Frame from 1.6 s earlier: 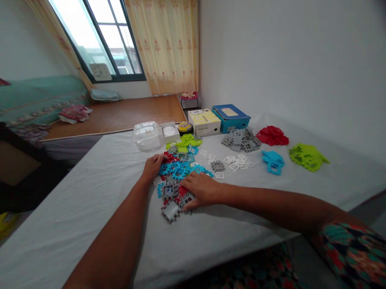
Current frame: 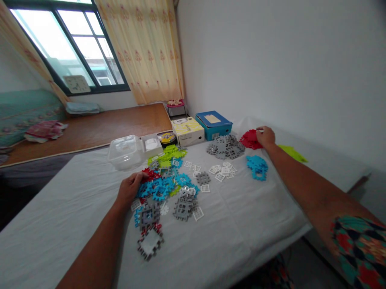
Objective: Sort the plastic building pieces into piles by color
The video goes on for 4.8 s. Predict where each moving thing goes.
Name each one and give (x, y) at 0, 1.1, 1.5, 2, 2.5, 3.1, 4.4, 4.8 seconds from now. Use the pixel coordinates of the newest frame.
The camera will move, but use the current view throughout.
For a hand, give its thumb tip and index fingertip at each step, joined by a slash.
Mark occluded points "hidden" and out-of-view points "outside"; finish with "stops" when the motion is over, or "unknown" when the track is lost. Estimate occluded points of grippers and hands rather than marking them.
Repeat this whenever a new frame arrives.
small grey building piece: (203, 177) (203, 159) (221, 140) hidden hidden hidden hidden hidden
white window piece: (188, 165) (188, 165) (188, 165) (189, 172) (190, 181) (193, 186) (202, 179) hidden
right hand: (251, 132)/(250, 130) (201, 169)/(202, 164) (221, 140)/(222, 138) (190, 178)/(184, 174) (193, 184)/(188, 182) (208, 168)/(207, 168) (202, 181)/(201, 180) (198, 181)/(196, 180)

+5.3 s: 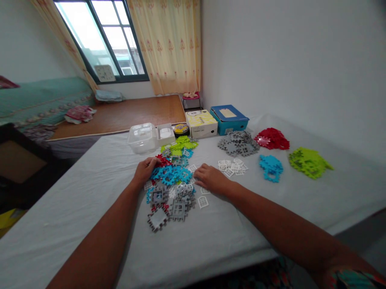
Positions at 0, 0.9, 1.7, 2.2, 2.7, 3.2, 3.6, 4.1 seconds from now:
white window piece: (205, 190) (205, 190) (203, 186) (225, 166) hidden hidden hidden hidden
white window piece: (203, 201) (203, 201) (203, 201) (203, 201) (203, 202) (213, 168) (229, 159) hidden
right hand: (196, 184)/(196, 179) (210, 189)/(203, 181) (205, 192)/(202, 185) (219, 168)/(221, 167) (205, 211)/(199, 204) (212, 171)/(207, 169) (224, 156)/(224, 158) (209, 167)/(203, 163)

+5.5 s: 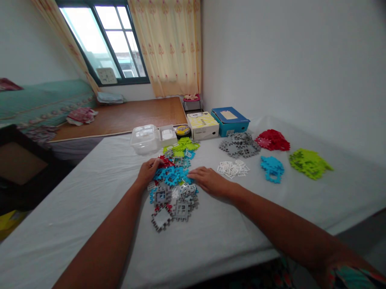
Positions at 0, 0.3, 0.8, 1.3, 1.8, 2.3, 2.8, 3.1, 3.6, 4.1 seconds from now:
blue building piece: (187, 176) (187, 176) (193, 180) (213, 162) (295, 178) (274, 174) hidden hidden hidden hidden
blue building piece: hidden hidden hidden hidden hidden (179, 173) (180, 174) (188, 170) (276, 172) (275, 170)
right hand: (198, 182)/(189, 176) (198, 185)/(197, 183) (197, 187)/(191, 179) (219, 167)/(215, 160) (293, 180)/(295, 175) (268, 174)/(264, 168) (180, 184)/(176, 173) (188, 178)/(187, 170) (266, 174)/(272, 167) (287, 174)/(286, 169)

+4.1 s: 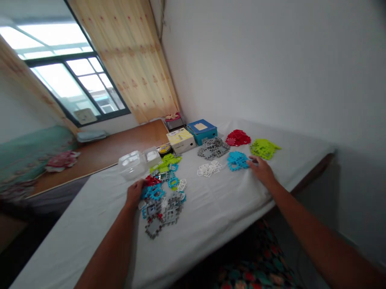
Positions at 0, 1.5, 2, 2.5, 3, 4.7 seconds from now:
left hand: (146, 180)/(150, 183) (147, 181)/(147, 180) (154, 185)/(152, 179) (151, 183)/(150, 178) stops
right hand: (248, 161)/(248, 158) (202, 170)/(198, 167) (161, 165)/(166, 157) (164, 174)/(161, 173) (153, 168)/(150, 171) (164, 192)/(161, 187)

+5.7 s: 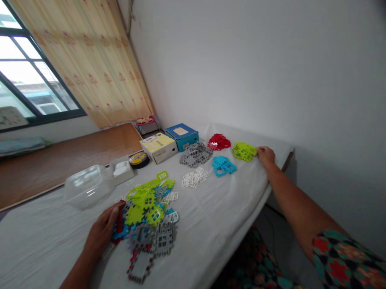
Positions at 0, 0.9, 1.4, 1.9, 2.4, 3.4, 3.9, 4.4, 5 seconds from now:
green window building piece: (155, 214) (157, 216) (193, 175) hidden hidden hidden hidden hidden hidden
green building piece: (145, 199) (145, 199) (145, 199) (145, 199) (145, 199) (150, 203) (187, 166) (243, 147) hidden
right hand: (258, 146)/(257, 148) (158, 217)/(154, 210) (194, 170)/(194, 166) unknown

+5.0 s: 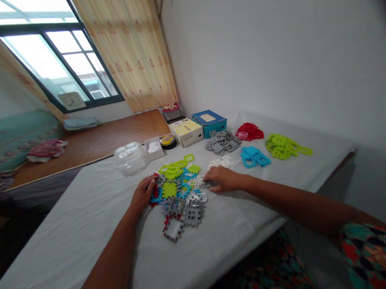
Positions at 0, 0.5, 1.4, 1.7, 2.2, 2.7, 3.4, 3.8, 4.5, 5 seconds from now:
small grey building piece: (209, 183) (223, 135) hidden hidden hidden hidden hidden hidden hidden hidden
green building piece: (194, 169) (194, 169) (193, 170) (194, 169) (251, 138) (284, 139) hidden hidden hidden hidden
solid green square piece: (169, 189) (169, 189) (169, 189) (169, 189) (169, 189) (169, 189) (169, 194) (185, 185) (285, 139) hidden
right hand: (212, 190)/(205, 184) (222, 135)/(220, 131) (194, 178)/(192, 172) (196, 172)/(195, 170) (257, 134)/(254, 133) (285, 131)/(281, 131) (168, 203)/(164, 191) (184, 192)/(180, 183) (284, 136)/(286, 135) (212, 163)/(209, 159)

